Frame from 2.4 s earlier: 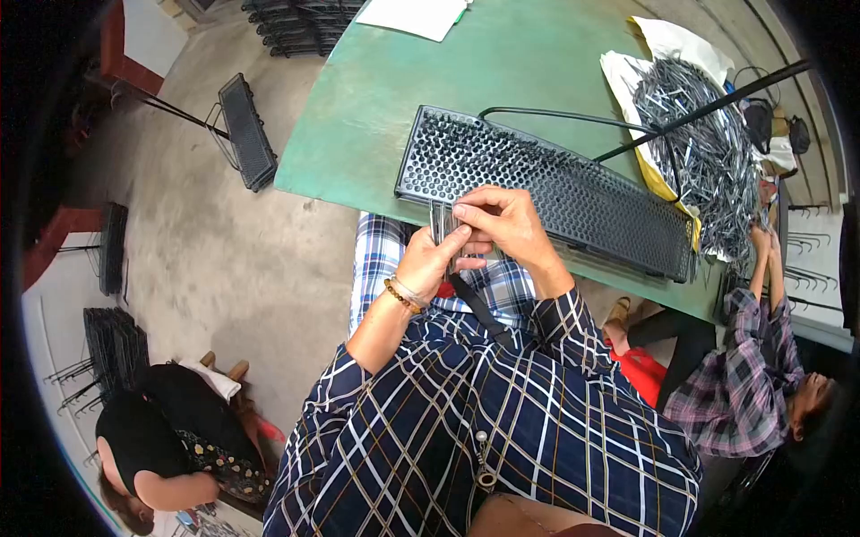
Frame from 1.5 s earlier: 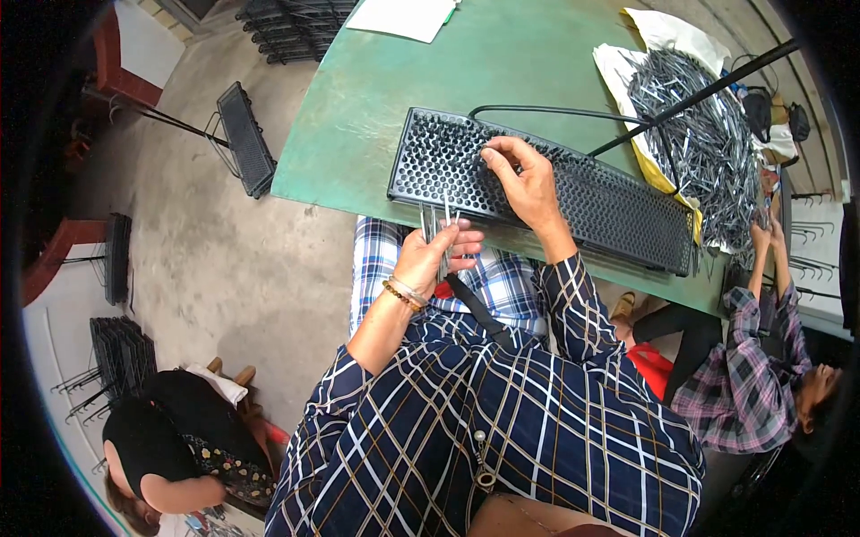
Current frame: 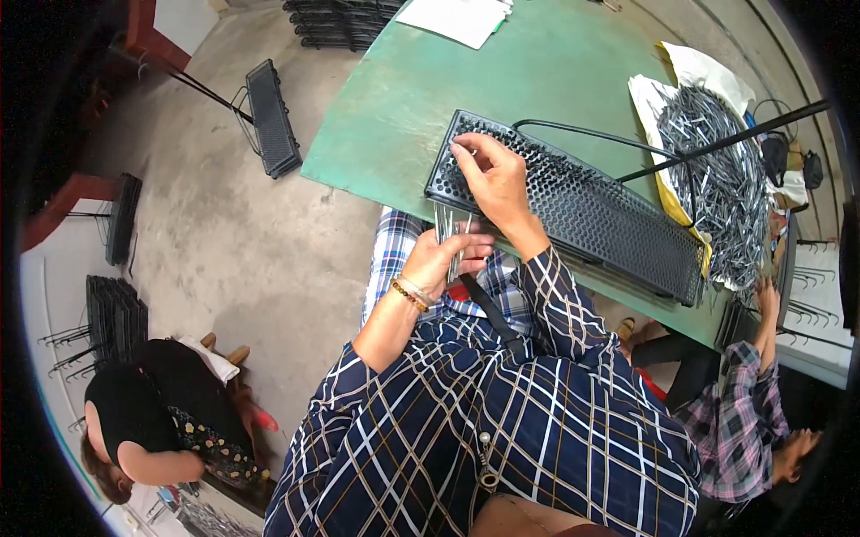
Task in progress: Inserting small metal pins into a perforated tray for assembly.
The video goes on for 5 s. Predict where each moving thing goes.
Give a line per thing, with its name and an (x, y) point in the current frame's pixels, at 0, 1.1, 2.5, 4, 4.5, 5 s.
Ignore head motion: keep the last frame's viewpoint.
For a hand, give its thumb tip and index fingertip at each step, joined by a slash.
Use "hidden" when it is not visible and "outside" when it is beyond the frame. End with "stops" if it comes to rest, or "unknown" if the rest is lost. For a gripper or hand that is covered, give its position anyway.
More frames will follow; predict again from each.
right hand: (460, 150)/(462, 141) (451, 168)/(453, 160) (464, 159)/(470, 150) (466, 163)/(471, 159) (466, 166)/(471, 159) (466, 171)/(463, 159)

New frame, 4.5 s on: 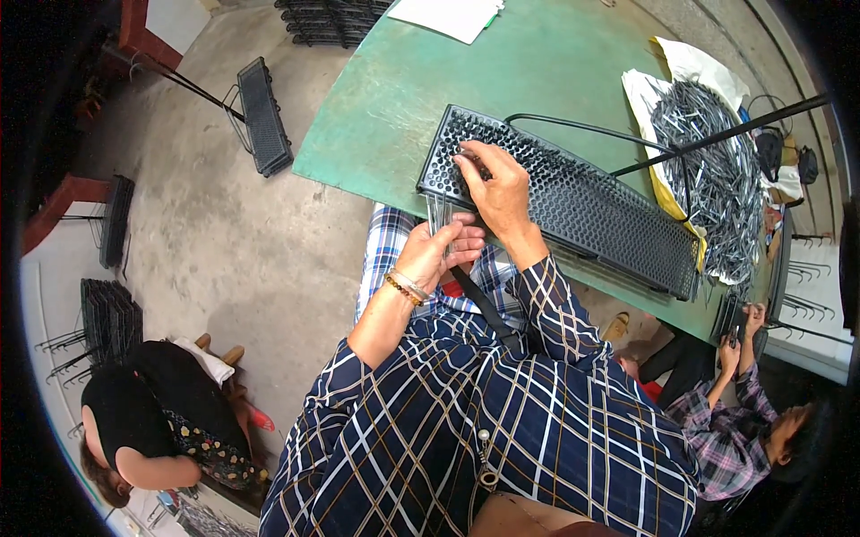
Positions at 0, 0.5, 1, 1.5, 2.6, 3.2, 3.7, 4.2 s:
right hand: (460, 160)/(465, 153) (460, 166)/(458, 154) (460, 210)/(459, 210) (489, 165)/(488, 166) (480, 185)/(480, 184) (485, 155)/(488, 149) (479, 165)/(483, 155) (482, 157)/(485, 151)

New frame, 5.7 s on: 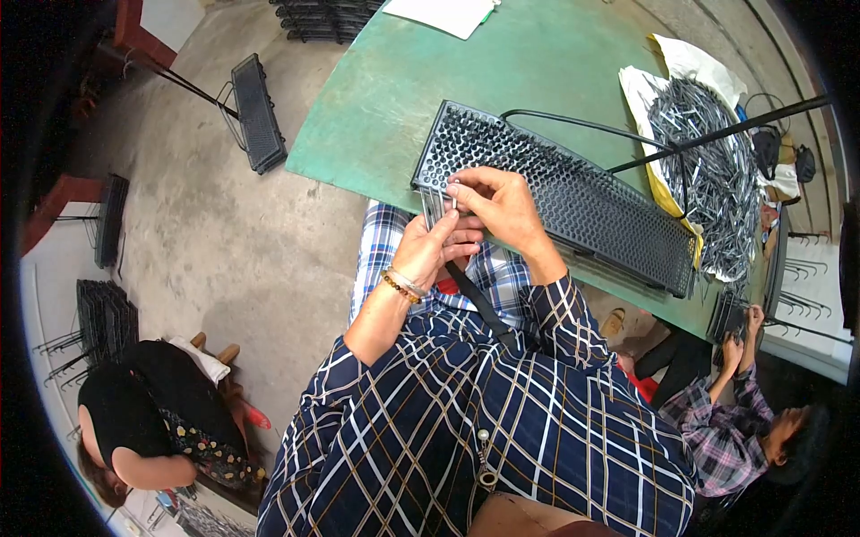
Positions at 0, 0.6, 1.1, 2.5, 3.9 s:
right hand: (458, 185)/(456, 176) (435, 154)/(438, 143) (437, 158)/(438, 147) (446, 157)/(448, 145) (482, 142)/(483, 137)

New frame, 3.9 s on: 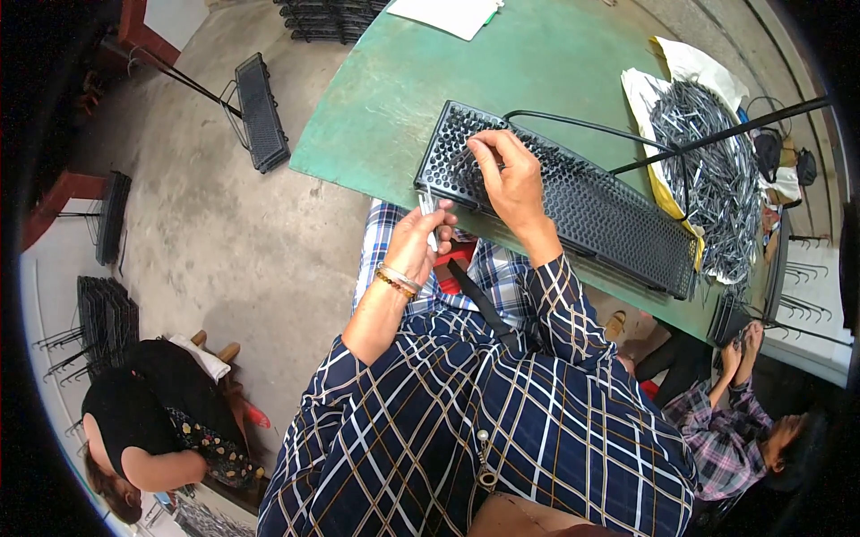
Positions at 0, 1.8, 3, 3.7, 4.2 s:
right hand: (477, 144)/(478, 139) (451, 161)/(453, 155) (461, 152)/(460, 146) (453, 163)/(454, 152) (450, 164)/(454, 153)

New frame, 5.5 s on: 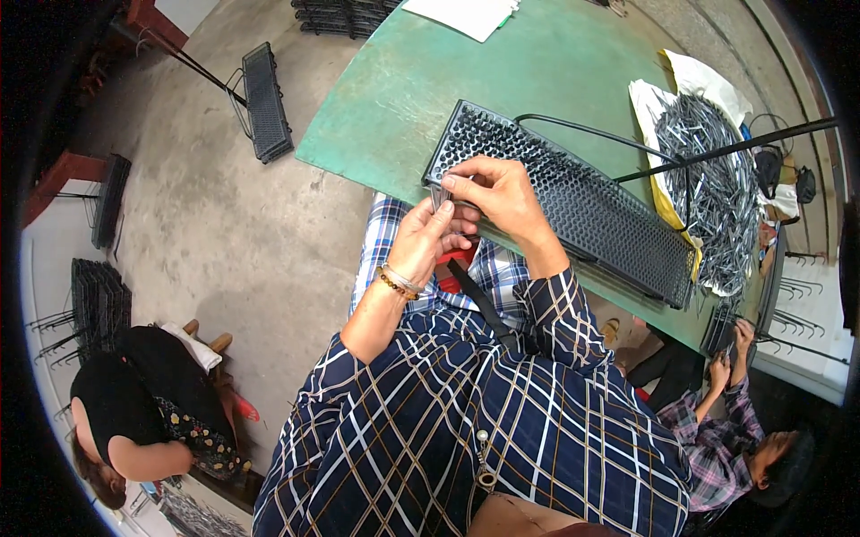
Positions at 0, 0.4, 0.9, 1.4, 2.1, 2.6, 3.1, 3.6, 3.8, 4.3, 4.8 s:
left hand: (448, 202)/(464, 200) (447, 201)/(462, 198) (442, 198)/(459, 198) (439, 201)/(455, 200) (439, 201)/(456, 200) (442, 204)/(459, 202) (448, 209)/(466, 208) (448, 206)/(464, 202) (446, 208)/(463, 205) (447, 203)/(461, 203) (434, 203)/(447, 203)
right hand: (451, 184)/(452, 179) (451, 169)/(448, 165) (458, 160)/(458, 158) (458, 143)/(461, 136) (455, 152)/(458, 145) (463, 145)/(464, 135) (459, 157)/(461, 146) (457, 171)/(460, 160) (457, 173)/(460, 164) (455, 189)/(457, 189) (455, 150)/(461, 142)

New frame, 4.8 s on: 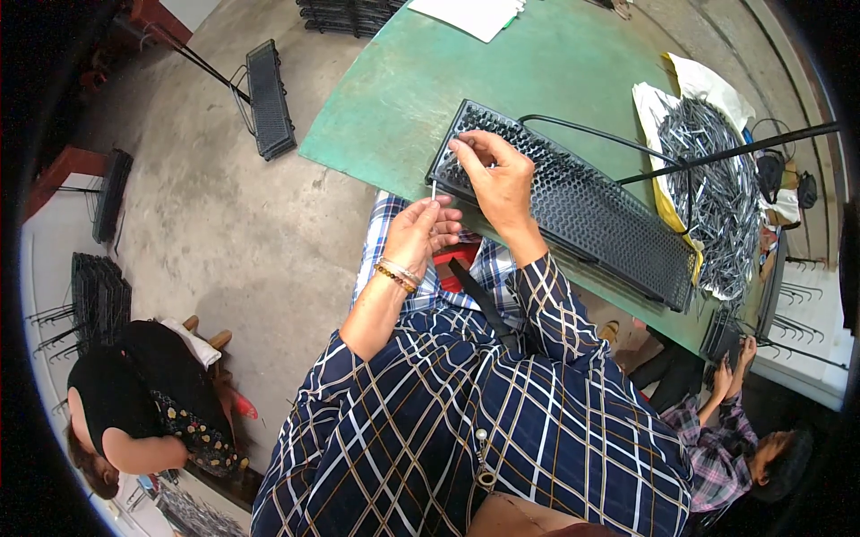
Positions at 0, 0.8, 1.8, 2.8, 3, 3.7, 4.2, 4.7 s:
bunch of thin metal pins: (434, 196) (434, 196) (439, 196) (464, 193) hidden hidden hidden hidden
black perforated tray with hanging rod: (566, 204) (566, 204) (566, 204) (566, 204) (566, 204) (566, 204) (572, 202) (589, 216)
left hand: (434, 201)/(447, 201) (436, 202)/(448, 203) (441, 204)/(452, 201) (451, 213)/(464, 207) (426, 204)/(430, 191) (397, 145)/(409, 138) (414, 155)/(435, 145) (393, 149)/(396, 143)
right hand: (456, 148)/(462, 140) (450, 155)/(458, 151) (454, 150)/(459, 137) (484, 179)/(481, 172) (495, 153)/(495, 147) (480, 164)/(482, 158) (479, 190)/(482, 179) (577, 254)/(582, 247)

